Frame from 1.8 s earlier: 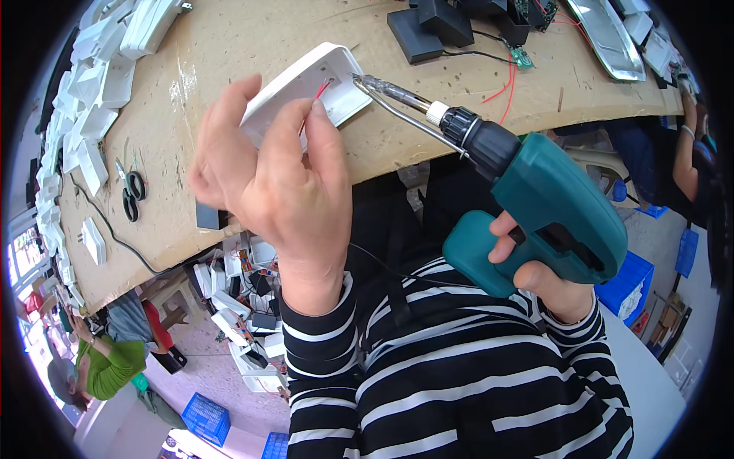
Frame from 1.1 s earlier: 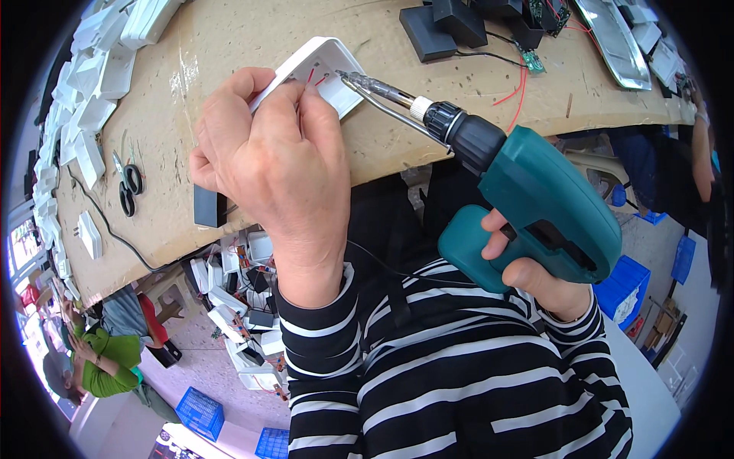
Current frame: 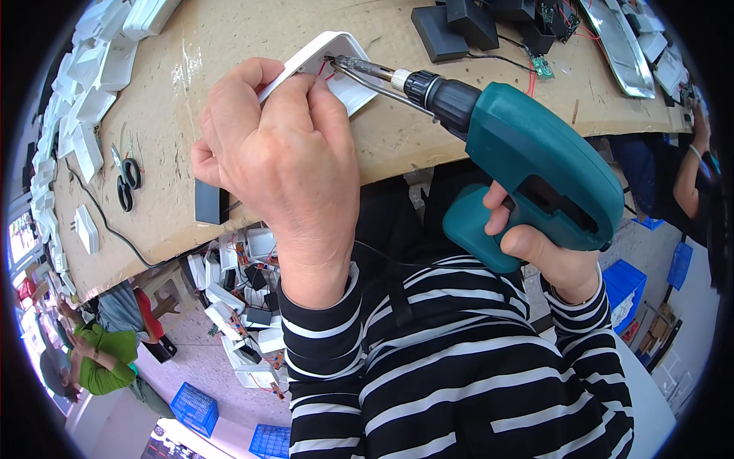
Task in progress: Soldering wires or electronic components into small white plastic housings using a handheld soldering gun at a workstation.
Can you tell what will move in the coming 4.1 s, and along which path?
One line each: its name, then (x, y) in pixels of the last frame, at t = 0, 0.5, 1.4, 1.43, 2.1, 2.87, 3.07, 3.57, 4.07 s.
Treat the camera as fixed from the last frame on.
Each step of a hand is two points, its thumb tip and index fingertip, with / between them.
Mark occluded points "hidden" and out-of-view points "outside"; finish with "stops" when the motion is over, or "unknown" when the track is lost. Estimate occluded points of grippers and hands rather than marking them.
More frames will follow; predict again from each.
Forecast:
teal soldering gun: (528, 151) (527, 154) (529, 151) (528, 150) (531, 157) (533, 159) (541, 180) (584, 186) (630, 150)
white plastic housing: hidden hidden (319, 74) (319, 73) (319, 74) (319, 75) (319, 75) (310, 89) (207, 127)
black module with circuit board and red wires: hidden hidden (324, 72) (324, 72) (324, 72) (323, 73) (323, 73) (308, 107) (245, 146)
right hand: (499, 248)/(503, 152) (492, 248)/(502, 177) (492, 244)/(505, 173) (489, 245)/(502, 174) (491, 245)/(506, 176) (492, 248)/(505, 172) (500, 264)/(508, 181) (554, 272)/(554, 161) (611, 235)/(595, 138)

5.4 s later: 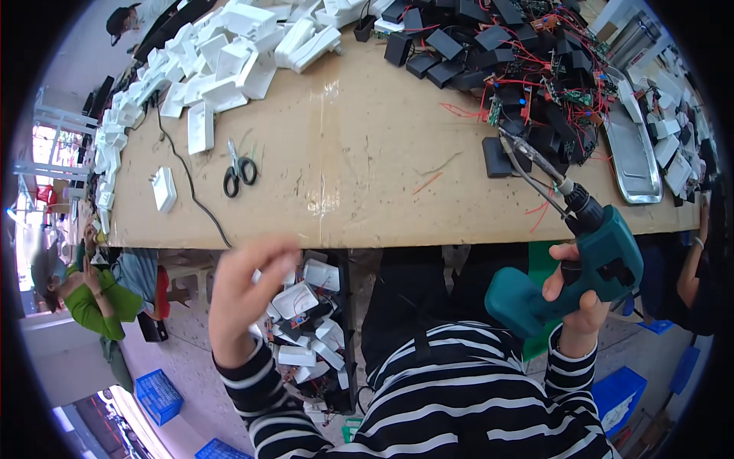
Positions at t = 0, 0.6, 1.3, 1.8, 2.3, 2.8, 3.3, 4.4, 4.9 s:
teal soldering gun: (603, 247) (610, 243) (621, 253) (629, 260) (616, 249) (558, 178) (534, 153) (526, 148) (564, 268)
white plastic housing: hidden (345, 88) (416, 157) (405, 159) (405, 159) (405, 159) (405, 159) (405, 159) (414, 153)
black module with circuit board and red wires: hidden hidden hidden (438, 70) (275, 133) (335, 174) (363, 192) (410, 196) (409, 161)
left hand: (290, 265)/(292, 250) (348, 114)/(348, 104) (414, 136)/(411, 108) (390, 35)/(383, 36) (260, 138)/(260, 128) (348, 180)/(348, 153) (355, 200)/(357, 188) (402, 205)/(402, 195) (408, 167)/(404, 158)
right hand: (591, 301)/(575, 234) (599, 288)/(583, 230) unknown

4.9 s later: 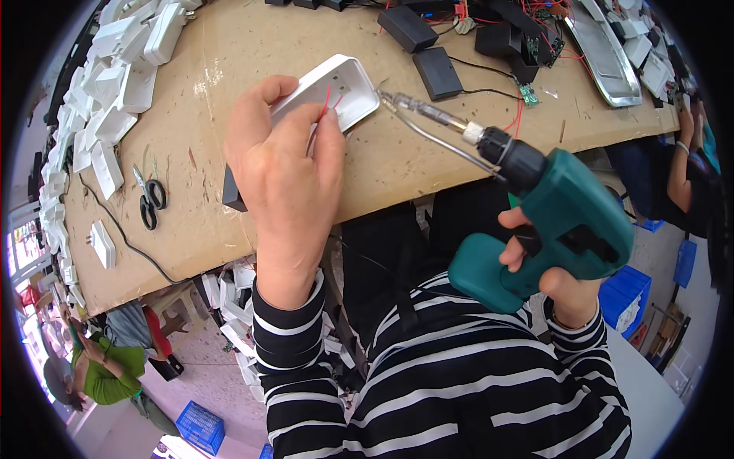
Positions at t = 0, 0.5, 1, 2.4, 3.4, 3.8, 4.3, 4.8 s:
teal soldering gun: (568, 207) (532, 192) (523, 175) (447, 122) (587, 211) (583, 208) (578, 204) (537, 211)
white plastic housing: (327, 98) (327, 94) (326, 93) (307, 120) (297, 85) (327, 107) (321, 106) (323, 99)
black module with circuit board and red wires: (325, 109) (328, 93) (329, 94) (356, 202) (357, 121) (370, 158) (309, 115) (323, 105)
left hand: (326, 117)/(317, 108) (316, 107)/(315, 97) (316, 105)/(315, 99) (363, 216)/(353, 209) (346, 135)/(339, 124) (347, 165)/(344, 154) (319, 129)/(310, 119) (326, 113)/(319, 105)
right hand: (553, 283)/(529, 181) (506, 263)/(505, 179) (513, 245)/(499, 159) (426, 170)/(424, 130) (537, 276)/(543, 193) unknown

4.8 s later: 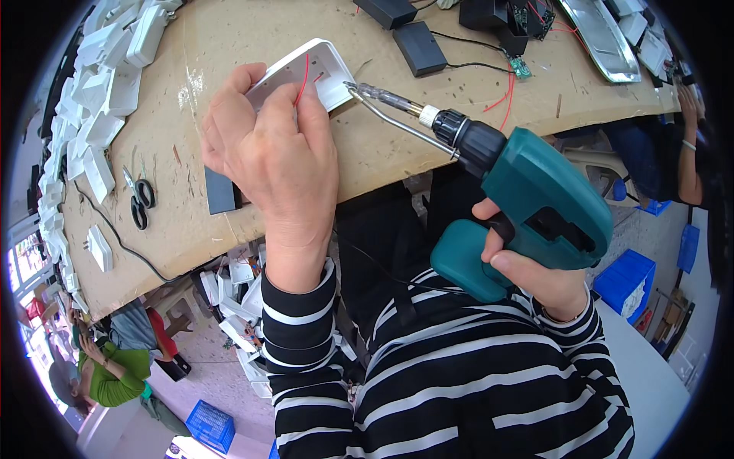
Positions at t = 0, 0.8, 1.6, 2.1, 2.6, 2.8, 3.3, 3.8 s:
teal soldering gun: (536, 189) (515, 176) (497, 146) (493, 150) (493, 151) (502, 152) (491, 148) (495, 151)
right hand: (493, 258)/(502, 166) (476, 252)/(484, 158) (462, 233)/(471, 144) (457, 231)/(465, 188) (456, 244)/(464, 171) (464, 240)/(472, 166) (456, 238)/(464, 166) (455, 241)/(464, 180)

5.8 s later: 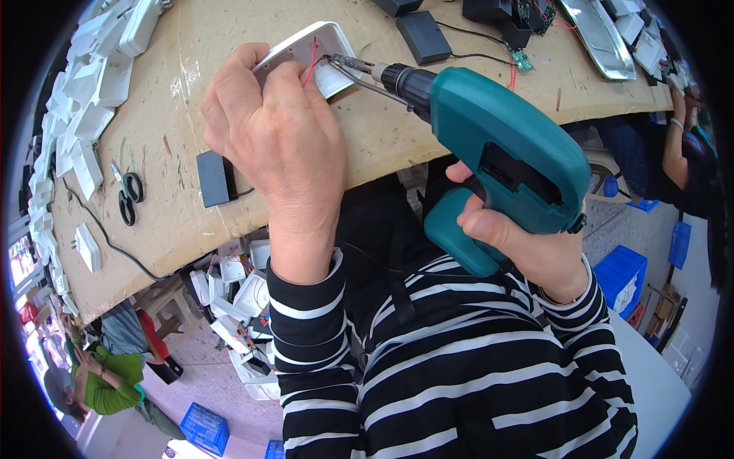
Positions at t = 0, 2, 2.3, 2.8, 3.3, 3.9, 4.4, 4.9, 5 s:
teal soldering gun: (497, 135) (559, 164) (559, 162) (565, 175) (573, 182) (542, 198) (533, 173) (521, 137) (519, 131)
white plastic housing: (304, 64) (306, 68) (306, 65) (272, 48) (277, 58) (311, 65) stops
black module with circuit board and red wires: (310, 71) (313, 85) (329, 59) (317, 70) (267, 105) (315, 65) stops
left hand: (305, 84)/(297, 70) (310, 83)/(297, 63) (322, 79)/(320, 59) (302, 85)/(306, 74) (272, 59)/(268, 57) (307, 76)/(305, 66) stops
right hand: (463, 220)/(464, 169) (527, 250)/(520, 149) (529, 243)/(520, 147) (535, 254)/(529, 150) (544, 271)/(524, 165) (504, 293)/(501, 186) (496, 271)/(494, 160) (490, 228)/(489, 124) (492, 219)/(491, 142)

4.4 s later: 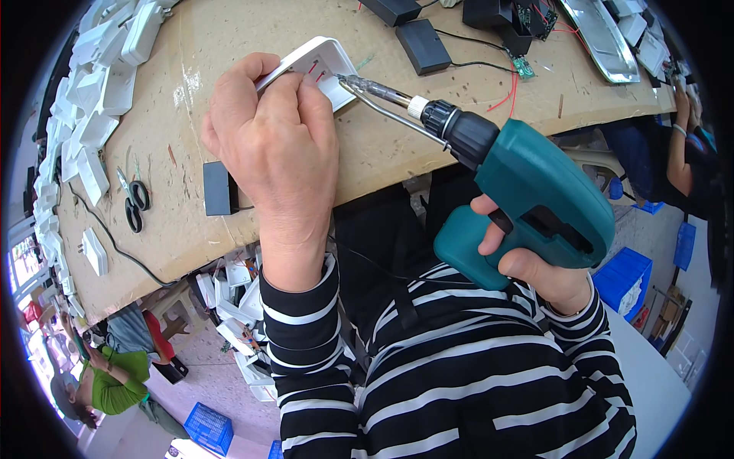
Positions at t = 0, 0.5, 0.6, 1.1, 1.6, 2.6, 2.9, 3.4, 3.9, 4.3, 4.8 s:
teal soldering gun: (532, 184) (521, 148) (519, 142) (510, 127) (506, 128) (508, 129) (512, 131) (506, 130) (516, 143) (559, 164) (627, 155)
black module with circuit board and red wires: (313, 73) (314, 73) (314, 73) (316, 71) (314, 72) (315, 73) (313, 73) (314, 73) (314, 73) (314, 72) (284, 111)
right hand: (493, 281)/(493, 170) (487, 240)/(489, 134) (490, 230)/(491, 153) (483, 220)/(487, 154) (480, 221)/(488, 162) (483, 237)/(486, 134) (486, 235)/(492, 138) (478, 225)/(485, 157) (488, 243)/(494, 147) (525, 265)/(524, 139) (628, 223)/(584, 144)

